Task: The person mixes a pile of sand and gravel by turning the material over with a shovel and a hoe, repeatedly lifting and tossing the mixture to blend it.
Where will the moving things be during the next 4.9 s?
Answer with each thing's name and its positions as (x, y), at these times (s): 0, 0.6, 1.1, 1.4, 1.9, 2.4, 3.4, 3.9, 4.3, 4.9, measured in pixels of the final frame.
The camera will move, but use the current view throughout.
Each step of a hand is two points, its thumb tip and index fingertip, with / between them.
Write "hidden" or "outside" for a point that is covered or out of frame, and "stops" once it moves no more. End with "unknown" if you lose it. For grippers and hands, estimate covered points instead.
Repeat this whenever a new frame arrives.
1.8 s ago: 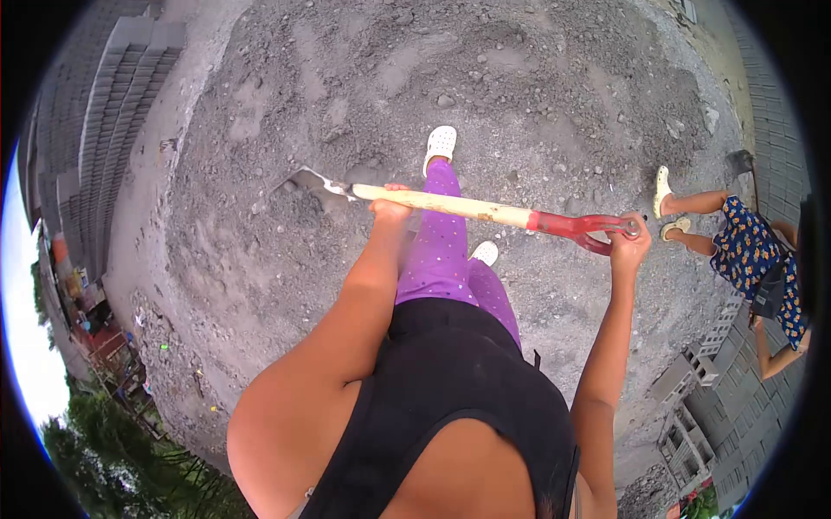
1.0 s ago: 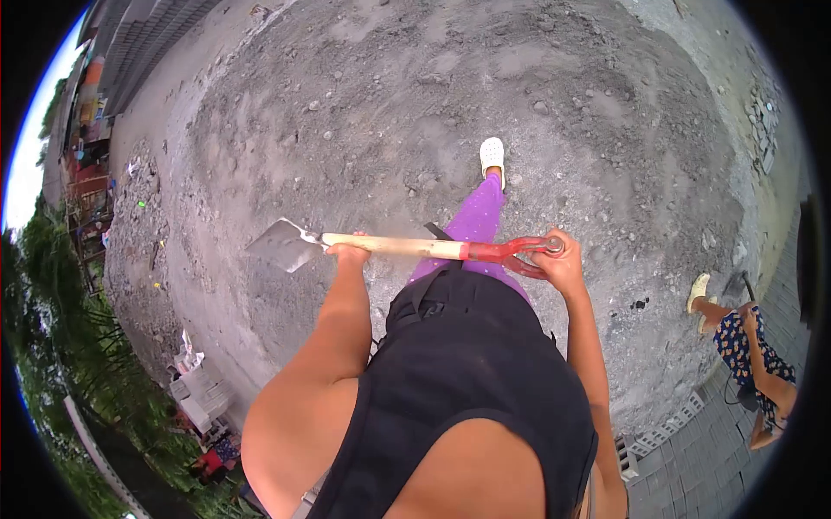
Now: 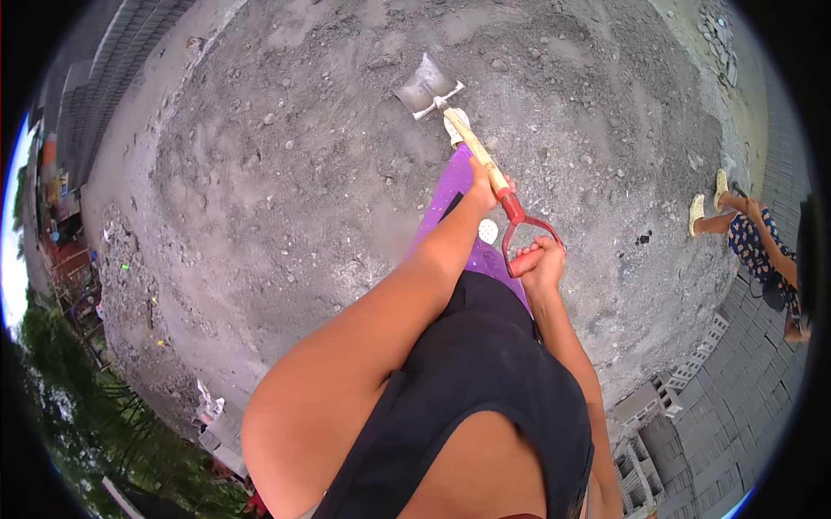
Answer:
shovel with wooden shaft and red grip: (478, 152) (467, 170) (464, 127) (465, 108) (472, 119) (482, 123) (494, 110) (480, 89) (456, 51) (476, 95)
left hand: (466, 153)/(498, 163) (440, 201)/(479, 213) (421, 170)/(459, 178) (433, 149)/(466, 158) (435, 158)/(472, 167) (368, 154)/(401, 161) (301, 205)/(314, 204) (343, 92)/(358, 104) (426, 56)/(451, 62) (439, 81)/(466, 80)
right hand: (538, 232)/(539, 236) (480, 226)/(479, 226) (465, 186)/(468, 187) (477, 161)/(481, 161) (481, 169)/(484, 171) (517, 188)/(518, 188) (560, 169)/(565, 168) (560, 168)/(567, 168) (531, 79)/(548, 88) (577, 200)/(581, 199)

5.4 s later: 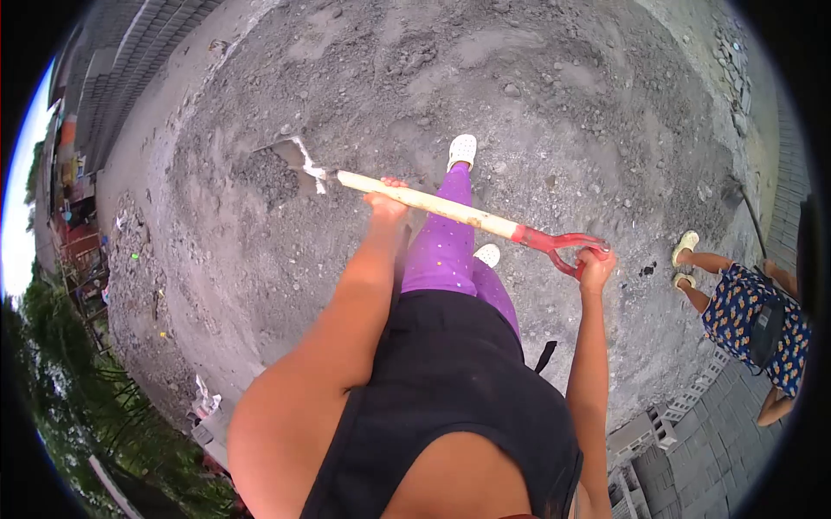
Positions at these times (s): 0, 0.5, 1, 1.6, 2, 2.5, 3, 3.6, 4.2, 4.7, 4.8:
shovel with wooden shaft and red grip: (426, 201) (320, 355) (343, 254) (423, 176) (463, 198) (449, 139) (412, 104) (395, 126) (378, 141) (388, 149) (385, 150)
left hand: (364, 186)/(382, 181) (289, 352)/(290, 354) (306, 264)/(323, 245) (408, 143)/(439, 162) (467, 176)/(490, 197) (383, 122)/(378, 131) (444, 194)/(447, 198) (346, 137)/(353, 143) (404, 191)/(408, 198) (366, 137)/(369, 146) (366, 141)/(369, 150)
right hand: (581, 248)/(585, 244) (390, 322)/(398, 314) (466, 240)/(475, 238) (490, 326)/(489, 342) (493, 304)/(490, 319) (505, 221)/(511, 227) (423, 138)/(434, 144) (404, 158)/(429, 166) (369, 165)/(394, 173) (388, 175)/(407, 181) (388, 171)/(404, 178)

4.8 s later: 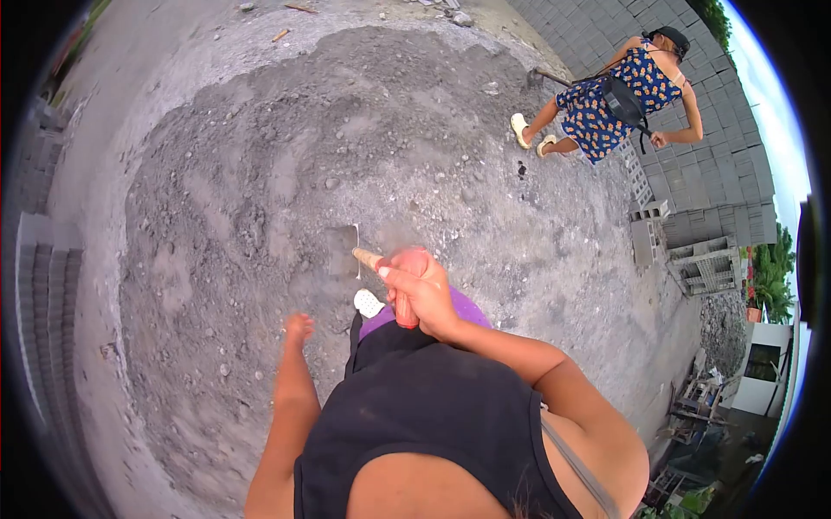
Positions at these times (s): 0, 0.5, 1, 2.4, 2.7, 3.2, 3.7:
shovel with wooden shaft and red grip: (370, 261) (355, 252) (369, 256) (452, 250) (420, 116) (445, 70) (538, 29)
left hand: (300, 308)/(308, 312) (323, 316)/(332, 318) (303, 310)/(311, 313) (279, 239)/(288, 223) (346, 54)/(356, 53) (397, 52)/(419, 45) (438, 69)/(439, 77)
right hand: (386, 267)/(394, 263) (359, 256)/(372, 247) (372, 249)/(383, 244) (579, 226)/(564, 239) (551, 191)/(536, 198) (601, 154)/(587, 156) (584, 57)/(585, 54)

